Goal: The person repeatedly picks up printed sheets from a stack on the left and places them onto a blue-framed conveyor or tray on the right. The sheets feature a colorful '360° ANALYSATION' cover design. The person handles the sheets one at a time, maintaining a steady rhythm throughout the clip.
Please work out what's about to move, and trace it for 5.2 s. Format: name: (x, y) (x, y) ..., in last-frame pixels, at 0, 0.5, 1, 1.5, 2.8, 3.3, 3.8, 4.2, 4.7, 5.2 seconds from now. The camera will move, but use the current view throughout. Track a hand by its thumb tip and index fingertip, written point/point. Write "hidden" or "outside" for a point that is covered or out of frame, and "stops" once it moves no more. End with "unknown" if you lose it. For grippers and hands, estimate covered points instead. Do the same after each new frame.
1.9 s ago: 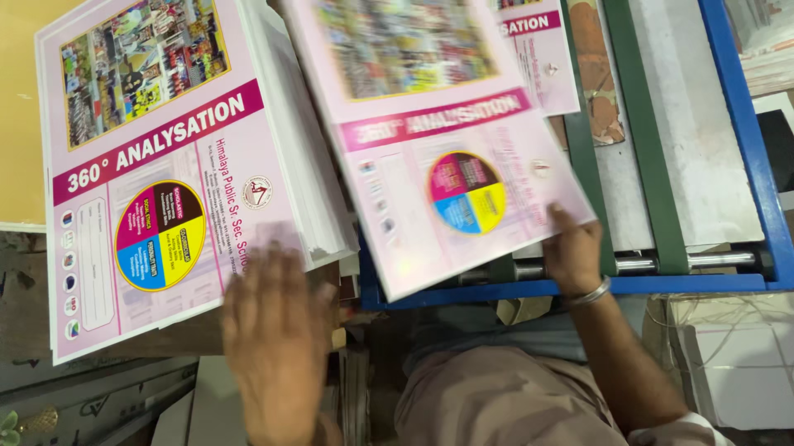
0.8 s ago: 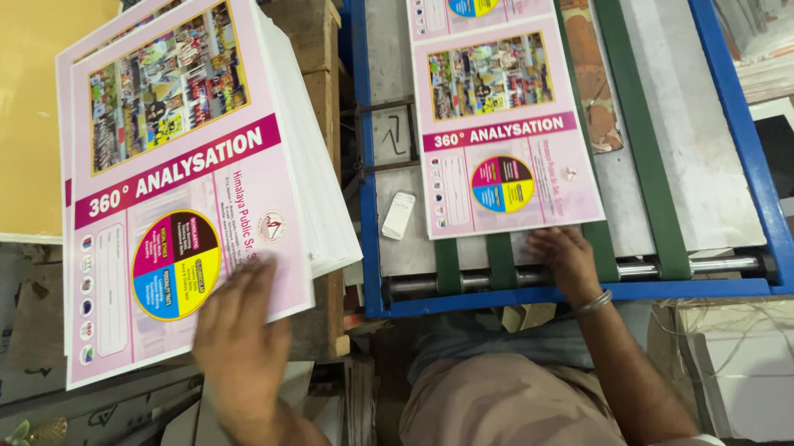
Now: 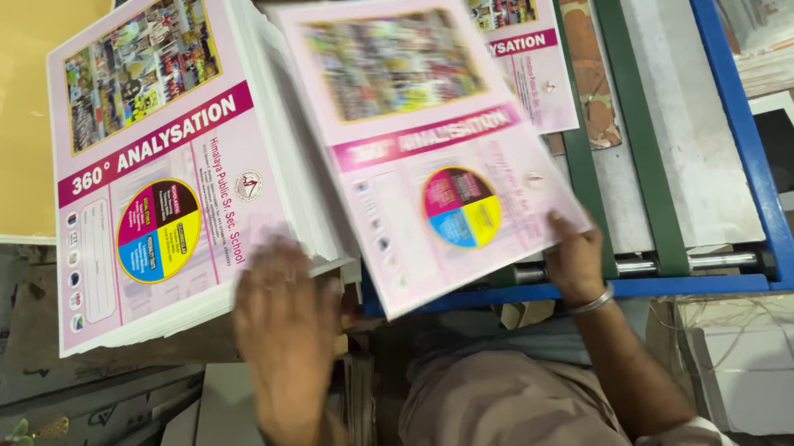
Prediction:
pink printed cover sheet: (429, 142) (519, 190) (511, 138) (490, 2) (490, 2) (490, 2) hidden hidden hidden hidden
pink printed cover sheet: (161, 155) (181, 145) (186, 148) (183, 152) (516, 155) outside stops
pink printed cover sheet: hidden hidden hidden hidden (183, 159) (191, 168) (319, 145) (501, 118) (518, 151) outside
pink printed cover sheet: hidden hidden hidden hidden hidden hidden (138, 163) (138, 163) (191, 156) (193, 153)
left hand: (333, 279)/(296, 243) (277, 270)/(277, 241) (293, 286)/(281, 248) (249, 283)/(241, 251) (288, 288)/(277, 248) (276, 305)/(265, 256) (475, 315)/(452, 266) (296, 263)/(281, 228) (286, 284)/(287, 255) (268, 290)/(261, 248)
right hand: (551, 213)/(553, 196) (602, 279)/(607, 265) (576, 223)/(571, 217) (535, 197)/(526, 196) (587, 248)/(590, 237) (547, 221)/(538, 219) (470, 255)/(450, 238) (589, 211)/(592, 197) (597, 263)/(600, 252) (552, 230)/(542, 226)

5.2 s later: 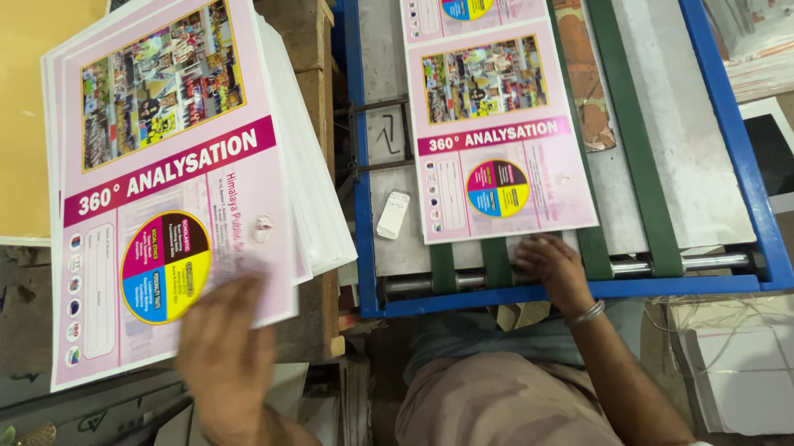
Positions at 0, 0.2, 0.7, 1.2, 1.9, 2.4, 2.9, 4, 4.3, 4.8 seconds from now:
pink printed cover sheet: (172, 181) (169, 179) (387, 138) (514, 192) (498, 147) (462, 12) (462, 12) (462, 12) (462, 12) hidden
pink printed cover sheet: hidden hidden (156, 176) (168, 177) (173, 184) (284, 194) (487, 146) (498, 138) (471, 3) (471, 3)
pink printed cover sheet: hidden hidden hidden hidden hidden (101, 192) (101, 192) (179, 174) (194, 179) (418, 139)
left hand: (254, 316)/(246, 274) (239, 309)/(226, 271) (367, 309)/(339, 270) (280, 303)/(275, 267) (279, 316)/(272, 270) (443, 319)/(426, 269) (280, 277)/(262, 244) (272, 312)/(264, 263) (323, 305)/(296, 261) (336, 298)/(303, 266)
right hand: (542, 241)/(532, 236) (510, 246)/(494, 237) (522, 220)/(521, 198) (592, 273)/(595, 259) (553, 236)/(543, 237) (460, 297)/(436, 270) (578, 219)/(582, 204) (554, 233)/(546, 230) (488, 261)/(466, 242) (545, 212)/(541, 198)

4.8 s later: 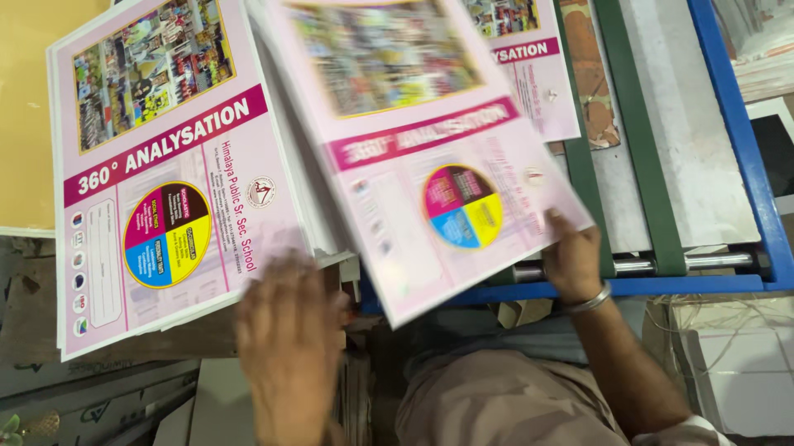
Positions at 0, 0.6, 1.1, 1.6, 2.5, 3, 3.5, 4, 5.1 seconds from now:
pink printed cover sheet: (426, 136) (514, 200) (505, 144) (483, 6) (483, 6) (483, 6) (483, 6) hidden hidden
pink printed cover sheet: (169, 156) (181, 154) (186, 168) (261, 170) (520, 192) (507, 157) (492, 105) stops
pink printed cover sheet: hidden hidden hidden (101, 182) (185, 156) (192, 167) (214, 164) (424, 129) (506, 142)
pink printed cover sheet: hidden hidden hidden hidden hidden hidden (88, 191) (88, 191) (194, 163)
left hand: (342, 295)/(309, 262) (276, 290)/(273, 254) (284, 302)/(279, 261) (409, 299)/(402, 251) (280, 278)/(280, 248) (293, 285)/(284, 255) (334, 288)/(313, 248) (354, 287)/(327, 252) (290, 291)/(283, 249)
right hand: (552, 212)/(548, 198) (594, 285)/(596, 274) (561, 231)/(553, 231) (483, 296)/(448, 262) (606, 271)/(610, 257) (578, 229)/(577, 223) (495, 260)/(476, 244) (543, 213)/(542, 196) (564, 227)/(554, 227)

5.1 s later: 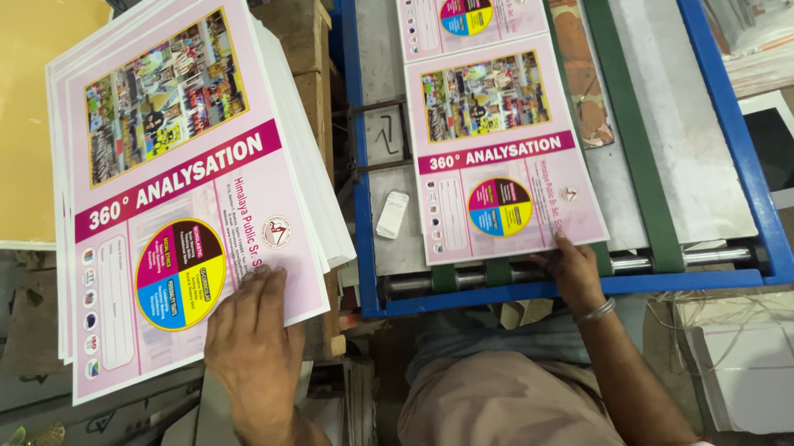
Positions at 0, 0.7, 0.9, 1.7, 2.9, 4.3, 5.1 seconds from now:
pink printed cover sheet: (499, 152) (494, 79) (494, 79) (494, 79) hidden hidden hidden
pink printed cover sheet: (181, 190) (316, 164) (409, 140) (506, 188) (496, 68) (496, 68) hidden
pink printed cover sheet: hidden (118, 202) (118, 202) (183, 188) (375, 149) (458, 20) (458, 20)
pink printed cover sheet: hidden hidden hidden hidden (160, 185) (160, 194) (485, 148)
left hand: (283, 313)/(275, 270) (463, 335)/(435, 284) (351, 306)/(322, 276) (278, 305)/(276, 271) (353, 320)/(324, 287) (246, 312)/(230, 276) (273, 272)/(267, 240)
right hand: (559, 234)/(550, 234) (475, 266)/(458, 242) (533, 218)/(529, 204) (583, 268)/(583, 258) (522, 219)/(516, 202) (517, 252)/(506, 244) (588, 220)/(593, 202)

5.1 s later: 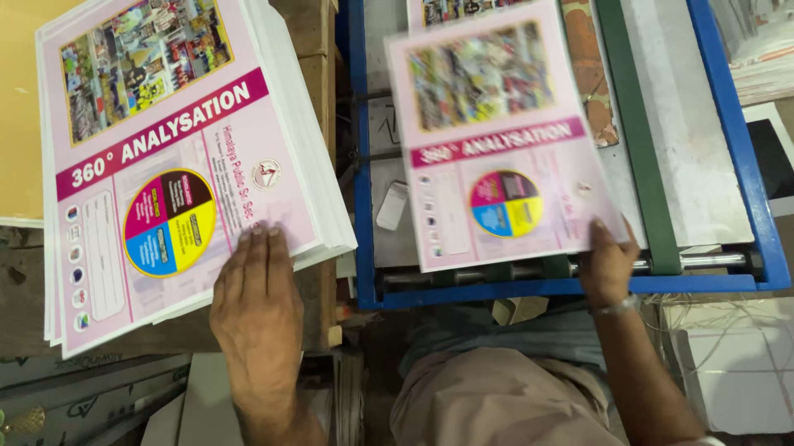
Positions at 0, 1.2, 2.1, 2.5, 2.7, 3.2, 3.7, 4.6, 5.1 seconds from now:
pink printed cover sheet: (499, 142) (480, 25) (480, 25) (480, 25) (480, 25) (480, 25) hidden hidden hidden
pink printed cover sheet: (167, 146) (182, 163) (520, 153) (514, 194) (512, 170) (480, 26) stops
pink printed cover sheet: hidden hidden (184, 155) (186, 156) (197, 166) (185, 164) (328, 142) (506, 182) (489, 16)
pink printed cover sheet: hidden hidden hidden hidden hidden hidden (139, 171) (185, 161) (194, 160)
left hand: (277, 260)/(273, 228) (257, 292)/(241, 249) (298, 267)/(298, 232) (301, 279)/(285, 236) (300, 292)/(297, 251) (245, 304)/(234, 255) (452, 321)/(427, 272) (274, 280)/(273, 248) (276, 297)/(268, 250)
right hand: (595, 220)/(600, 202) (532, 243)/(520, 236) (605, 235)/(608, 221) (592, 282)/(595, 270) (587, 255)/(585, 248) (536, 243)/(524, 236) (481, 245)/(471, 215) (587, 272)/(591, 258) (551, 238)/(543, 233)

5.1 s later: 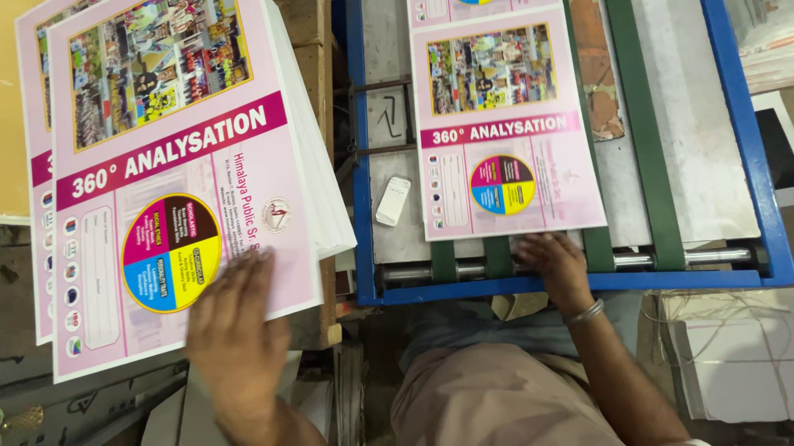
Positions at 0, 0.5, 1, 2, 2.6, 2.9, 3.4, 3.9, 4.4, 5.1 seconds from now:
pink printed cover sheet: (176, 161) (306, 149) (522, 146) (506, 126) (406, 78) (406, 78) (406, 78) (406, 78) hidden hidden
pink printed cover sheet: hidden (96, 157) (143, 135) (159, 143) (363, 110) (525, 139) (498, 212) (501, 142) (498, 89) (498, 89)
pink printed cover sheet: hidden hidden hidden hidden (133, 158) (133, 158) (133, 158) (133, 158) (146, 149) (419, 124)
left hand: (266, 301)/(258, 253) (453, 311)/(438, 266) (278, 258)/(257, 225) (271, 280)/(261, 244) (466, 329)/(463, 281) (356, 300)/(326, 263) (349, 294)/(312, 259) (351, 288)/(314, 249) (272, 275)/(263, 253) (354, 267)/(327, 230)
right hand: (546, 236)/(538, 231) (461, 270)/(450, 232) (594, 229)/(599, 216) (558, 230)/(551, 226) (507, 234)/(502, 205) (594, 236)/(607, 213) (581, 298)/(586, 284) (576, 220)/(584, 213) (539, 210)/(530, 204) (548, 197)/(545, 182)

